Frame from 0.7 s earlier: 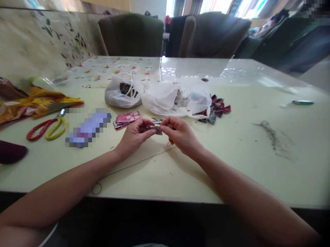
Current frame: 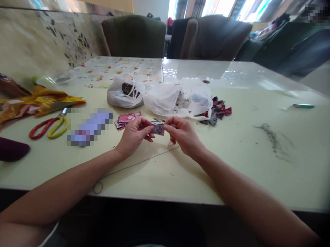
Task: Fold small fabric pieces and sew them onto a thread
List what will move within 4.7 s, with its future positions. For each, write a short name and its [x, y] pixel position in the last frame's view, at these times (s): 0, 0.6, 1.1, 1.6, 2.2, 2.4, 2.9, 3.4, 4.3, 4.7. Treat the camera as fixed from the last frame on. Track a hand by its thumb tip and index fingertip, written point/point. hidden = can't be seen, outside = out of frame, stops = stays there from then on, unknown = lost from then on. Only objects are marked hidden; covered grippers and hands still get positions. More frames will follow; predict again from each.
needle with long thread: [159, 154] [159, 154] [159, 154] [158, 154] [159, 154] [158, 154] [158, 154] [158, 154] [166, 139] [163, 139]
left hand: [157, 127]/[150, 126] [156, 128]/[150, 125] [154, 127]/[150, 126] [154, 132]/[155, 124] [156, 125]/[153, 128] [155, 124]/[151, 125] [157, 129]/[151, 130] [161, 133]/[159, 131] [157, 127]/[155, 128] [156, 125]/[153, 128]
right hand: [161, 125]/[166, 128] [162, 125]/[166, 127] [161, 125]/[166, 128] [160, 128]/[164, 131] [156, 130]/[158, 131] [158, 128]/[161, 133] [162, 129]/[164, 133] [159, 130]/[162, 134] [162, 126]/[165, 131] [162, 126]/[163, 130]

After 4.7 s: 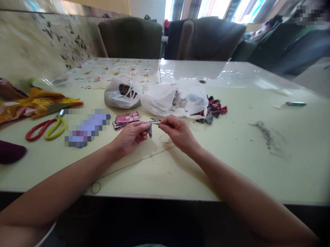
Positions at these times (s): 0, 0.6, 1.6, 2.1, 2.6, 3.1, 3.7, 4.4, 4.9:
small purple patterned fabric piece: [150, 130] [150, 132] [152, 135] [148, 134] [147, 134] [131, 112] [94, 102] [143, 122] [138, 124]
needle with long thread: [160, 138] [160, 139] [160, 145] [156, 145] [163, 138] [172, 105] [165, 100] [154, 122] [152, 125]
left hand: [153, 125]/[150, 127] [154, 126]/[150, 128] [157, 130]/[155, 133] [162, 134]/[156, 138] [158, 134]/[158, 136] [136, 109]/[138, 110] [100, 99]/[102, 100] [150, 121]/[147, 121] [145, 122]/[144, 123]
right hand: [159, 125]/[160, 129] [158, 127]/[159, 131] [156, 132]/[155, 131] [157, 132]/[155, 136] [170, 113]/[174, 117] [225, 85]/[228, 90] [235, 84]/[235, 92] [155, 124]/[155, 123] [155, 128]/[159, 134]

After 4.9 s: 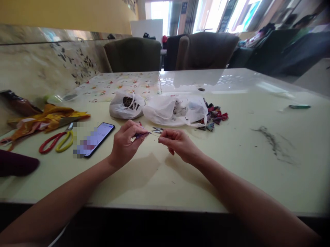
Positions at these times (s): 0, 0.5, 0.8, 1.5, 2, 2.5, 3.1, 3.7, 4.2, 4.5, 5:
small purple patterned fabric piece: [141, 135] [125, 127] [113, 126] [131, 135] [141, 140] [133, 133] [118, 126] [115, 123] [110, 122] [108, 122] [106, 121]
needle with long thread: [154, 135] [164, 138] [168, 139] [149, 139] [151, 143] [152, 146] [155, 146] [156, 146] [156, 147] [158, 146] [159, 145]
left hand: [147, 133]/[147, 134] [129, 124]/[130, 124] [121, 121]/[120, 122] [137, 133]/[137, 133] [142, 142]/[144, 141] [134, 135]/[136, 135] [126, 124]/[123, 125] [119, 119]/[114, 120] [117, 118]/[113, 119] [115, 119]/[112, 119] [113, 119]/[109, 119]
right hand: [157, 139]/[161, 143] [165, 136]/[169, 140] [176, 135]/[178, 139] [155, 137]/[153, 137] [150, 148]/[154, 150] [161, 156]/[164, 159] [170, 160]/[173, 164] [173, 162]/[176, 165] [176, 163]/[179, 163] [178, 160]/[180, 161] [179, 157]/[182, 157]

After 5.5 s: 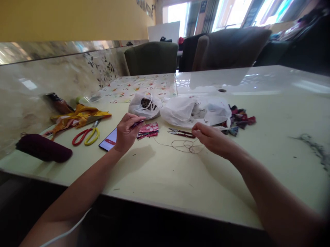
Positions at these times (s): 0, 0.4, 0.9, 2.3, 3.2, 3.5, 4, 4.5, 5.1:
small purple patterned fabric piece: [138, 123] [154, 135] [162, 145] stops
needle with long thread: [179, 145] [179, 145] [170, 145] stops
left hand: [145, 122]/[146, 119] [160, 133]/[156, 133] [168, 143]/[164, 144] stops
right hand: [193, 131]/[196, 137] [183, 136]/[184, 140] [173, 144]/[172, 148] [175, 145]/[174, 149] stops

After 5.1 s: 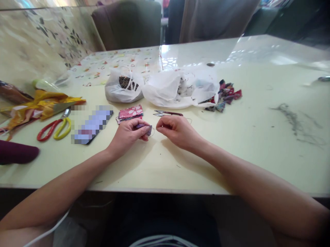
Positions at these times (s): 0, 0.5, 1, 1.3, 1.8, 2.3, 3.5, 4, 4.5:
small purple patterned fabric piece: [147, 130] [148, 131] [150, 133] [143, 131] [145, 135] [142, 136] [142, 127] [129, 116] [115, 113]
needle with long thread: [155, 129] [155, 129] [155, 131] [152, 131] [153, 133] [152, 136] [157, 129] [147, 129] [142, 128]
left hand: [153, 127]/[150, 128] [151, 128]/[150, 128] [154, 130]/[151, 131] [146, 132]/[146, 132] [146, 137]/[151, 133] [146, 135]/[150, 134] [143, 127]/[146, 125] [126, 118]/[128, 114] [121, 108]/[122, 106]
right hand: [161, 128]/[160, 133] [157, 128]/[158, 132] [155, 129]/[155, 132] [157, 128]/[156, 132] [162, 128]/[155, 134] [159, 129]/[155, 134] [179, 101]/[181, 105] [186, 91]/[190, 96] [204, 82]/[209, 86]

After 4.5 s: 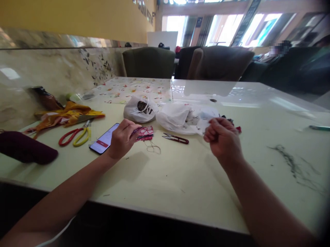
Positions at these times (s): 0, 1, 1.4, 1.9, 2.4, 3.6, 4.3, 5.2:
small purple patterned fabric piece: [135, 132] [144, 135] [147, 138] [142, 135] [138, 132] [137, 134] [153, 144] [153, 145]
needle with long thread: [154, 148] [158, 144] [159, 147] [170, 147] [175, 149] hidden [163, 148] [160, 163]
left hand: [140, 129]/[142, 127] [151, 136]/[149, 136] [154, 140]/[153, 140] [150, 135]/[148, 135] [145, 131]/[142, 132] [145, 130]/[141, 132] [158, 142]/[156, 143] [160, 143]/[156, 144]
right hand: [210, 120]/[214, 123] [163, 144]/[161, 138] [163, 149]/[168, 153] [174, 137]/[180, 143] [180, 136]/[190, 143] unknown

